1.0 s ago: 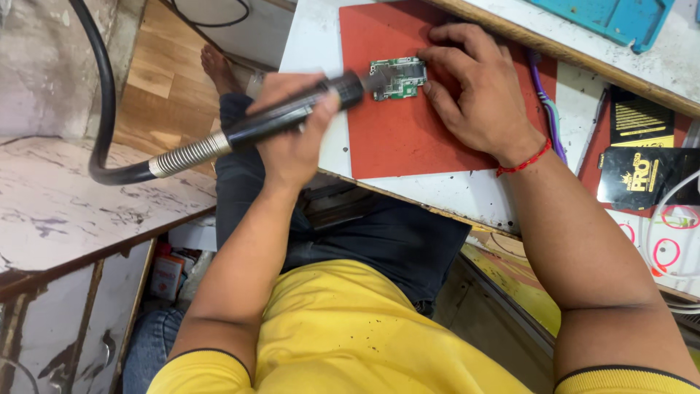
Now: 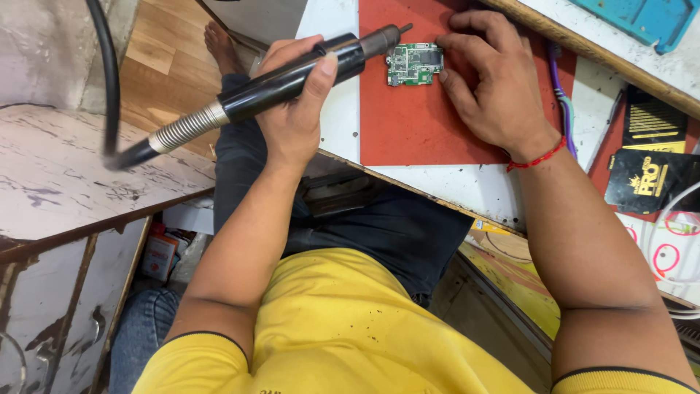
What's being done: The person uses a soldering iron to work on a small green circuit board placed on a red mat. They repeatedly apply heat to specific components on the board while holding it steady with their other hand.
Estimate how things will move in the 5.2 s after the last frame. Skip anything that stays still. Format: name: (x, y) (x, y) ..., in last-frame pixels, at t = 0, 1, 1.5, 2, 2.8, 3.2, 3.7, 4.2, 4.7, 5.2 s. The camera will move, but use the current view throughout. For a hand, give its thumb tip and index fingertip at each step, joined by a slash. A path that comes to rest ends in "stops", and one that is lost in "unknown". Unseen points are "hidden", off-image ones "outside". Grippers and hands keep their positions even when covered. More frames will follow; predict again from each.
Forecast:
black hot air soldering gun with hose: (278, 85) (296, 90) (300, 100) (294, 96) (290, 71) (297, 83) (285, 69) (281, 66) (290, 78) (289, 79)
left hand: (340, 74)/(330, 52) (357, 81)/(344, 54) (359, 88)/(345, 58) (357, 83)/(343, 54) (360, 71)/(347, 45) (359, 78)/(348, 58) (352, 69)/(342, 48) (350, 61)/(331, 38) (355, 69)/(337, 42) (351, 68)/(338, 47)

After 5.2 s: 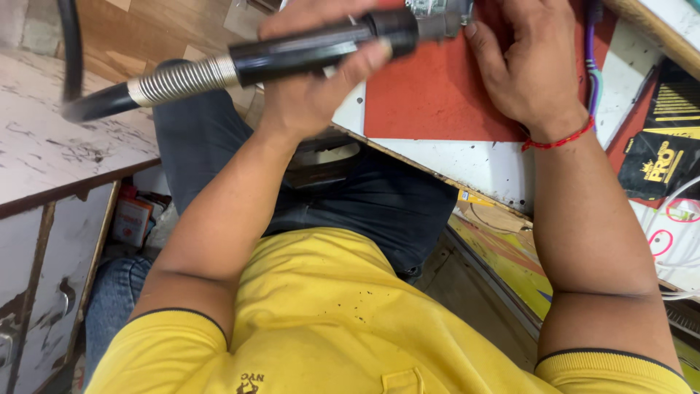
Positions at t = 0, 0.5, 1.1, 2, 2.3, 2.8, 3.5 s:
black hot air soldering gun with hose: (301, 53) (303, 58) (283, 36) (297, 52) (277, 31) (288, 46) (295, 37)
left hand: (377, 42)/(361, 14) (377, 46)/(363, 18) (373, 40)/(354, 14) (378, 51)/(357, 9) (367, 41)/(351, 4) (364, 51)/(352, 16) (371, 43)/(358, 5)
right hand: (481, 33)/(489, 12) (480, 37)/(484, 15) (474, 39)/(482, 1) (475, 37)/(476, 0) (474, 37)/(474, 0) (476, 42)/(482, 2) (491, 45)/(499, 6)

